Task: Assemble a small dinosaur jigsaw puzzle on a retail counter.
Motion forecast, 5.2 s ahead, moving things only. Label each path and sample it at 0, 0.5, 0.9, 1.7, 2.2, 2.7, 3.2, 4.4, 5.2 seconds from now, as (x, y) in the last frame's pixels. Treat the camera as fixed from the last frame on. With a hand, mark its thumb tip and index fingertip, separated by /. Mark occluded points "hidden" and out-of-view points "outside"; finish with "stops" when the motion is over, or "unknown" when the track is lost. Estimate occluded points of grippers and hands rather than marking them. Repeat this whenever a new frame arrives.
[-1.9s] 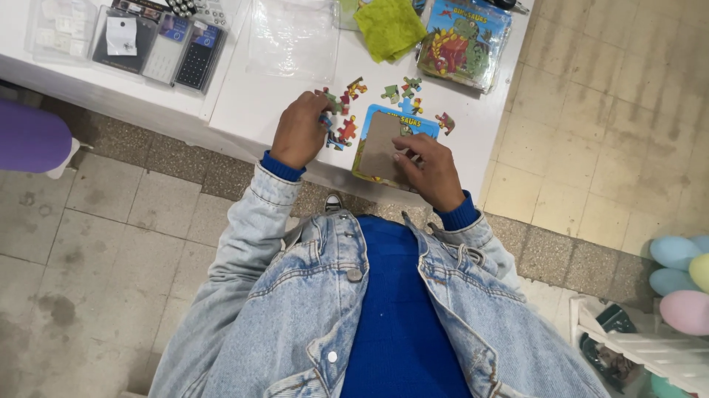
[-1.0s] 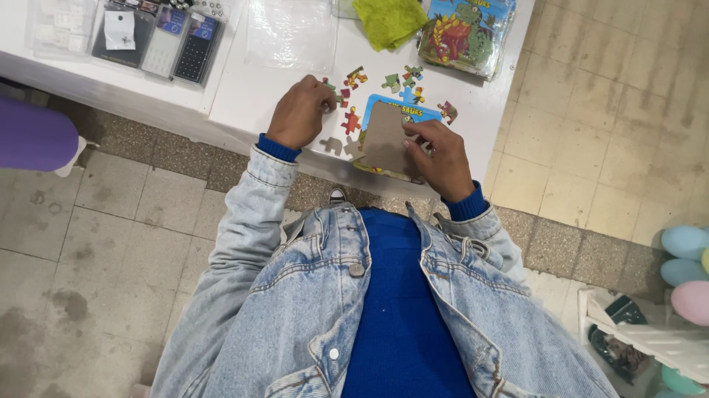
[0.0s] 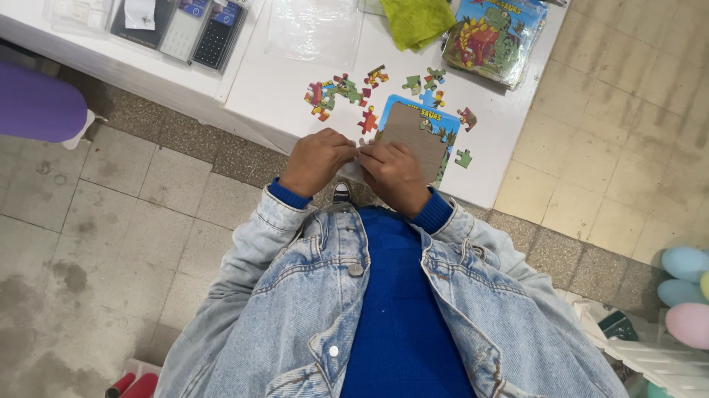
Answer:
red and green jigsaw piece: (314, 92) (314, 92) (315, 90) (397, 131) (404, 148) (420, 155) (432, 159) hidden hidden
light blue jigsaw piece with red patch: (344, 136) (344, 121) stops
dark blue and red striped jigsaw piece: (361, 145) (364, 138) (364, 126) hidden hidden (361, 133) stops
left hand: (353, 155)/(351, 158) (342, 120)/(342, 107) (313, 102)/(312, 76) (384, 128)/(390, 124) (391, 141)/(394, 139) (408, 155)/(421, 143) (405, 161)/(413, 147) (391, 180)/(402, 147) (357, 138)/(360, 124)
right hand: (362, 165)/(356, 157) (371, 133)/(366, 123) (371, 138)/(367, 113) (412, 139)/(412, 121) (478, 132)/(477, 116) (430, 160)/(424, 151) (444, 163)/(437, 154) (433, 143)/(432, 121) (411, 151)/(421, 124)

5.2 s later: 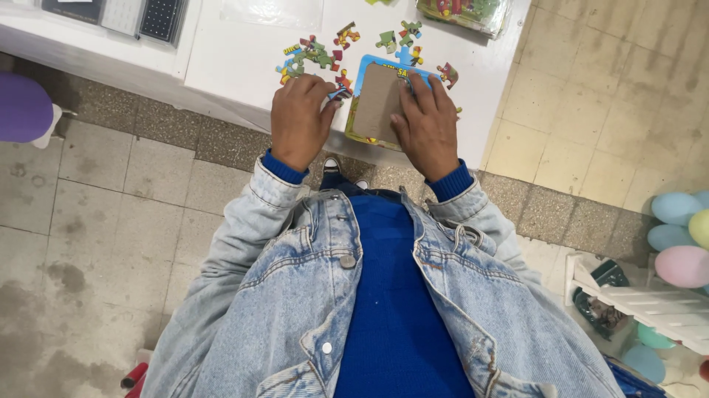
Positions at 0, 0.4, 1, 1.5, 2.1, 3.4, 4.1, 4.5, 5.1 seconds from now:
dark blue and red striped jigsaw piece: (337, 95) (332, 93) (332, 76) (336, 82) stops
blue jigsaw piece with yellow letters: (292, 50) (292, 50) (292, 50) (291, 44) (382, 71) (393, 70) (398, 76) stops
left hand: (333, 105)/(334, 90) (336, 100)/(334, 88) (323, 83)/(327, 60) (301, 49)/(291, 43) (377, 76)/(384, 69) (386, 85)/(387, 80) (391, 108)/(393, 81) (401, 115)/(399, 81) (406, 109)/(406, 79)
right hand: (393, 116)/(403, 85) (374, 150)/(374, 115) (378, 146)/(372, 134) (377, 144)/(374, 129) (409, 109)/(409, 87) (398, 99)/(399, 82) (405, 118)/(407, 93) (406, 126)/(413, 101) (400, 124)/(410, 94)

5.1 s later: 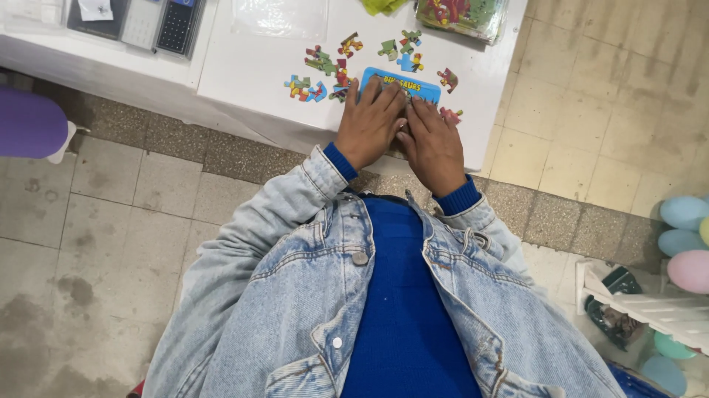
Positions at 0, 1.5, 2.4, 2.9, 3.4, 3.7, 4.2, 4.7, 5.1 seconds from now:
light blue jigsaw piece with red patch: (318, 93) hidden (379, 100) (387, 100) (381, 98) stops
left hand: (403, 120)/(404, 92) (353, 121)/(361, 102) (381, 94)/(377, 86) (376, 103)/(383, 89) (369, 91)/(376, 86) (373, 91)/(377, 88) (374, 95)/(379, 91) (378, 101)/(379, 92) (375, 96)/(377, 97)
right hand: (398, 134)/(407, 105) (375, 142)/(387, 102) (389, 124)/(392, 98) (400, 101)/(399, 78) (393, 114)/(390, 102) (399, 118)/(397, 99) (396, 109)/(395, 103) (393, 104)/(392, 97) (394, 105)/(390, 103)

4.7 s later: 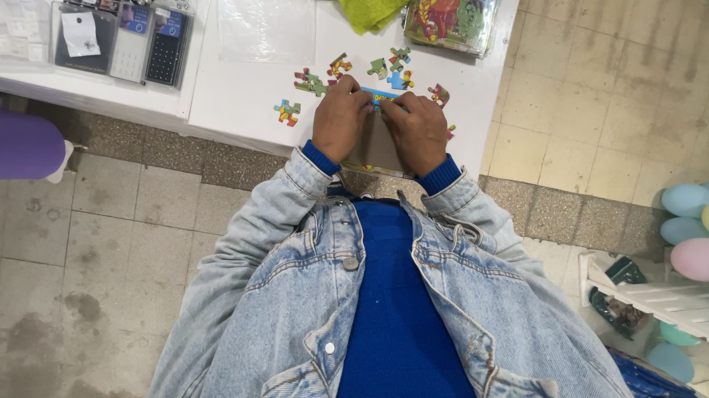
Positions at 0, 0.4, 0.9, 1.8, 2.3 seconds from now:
right hand: (383, 111)/(382, 104) (384, 113)/(380, 110) (388, 115)/(384, 108) (395, 133)/(382, 115) (402, 144)/(397, 125)

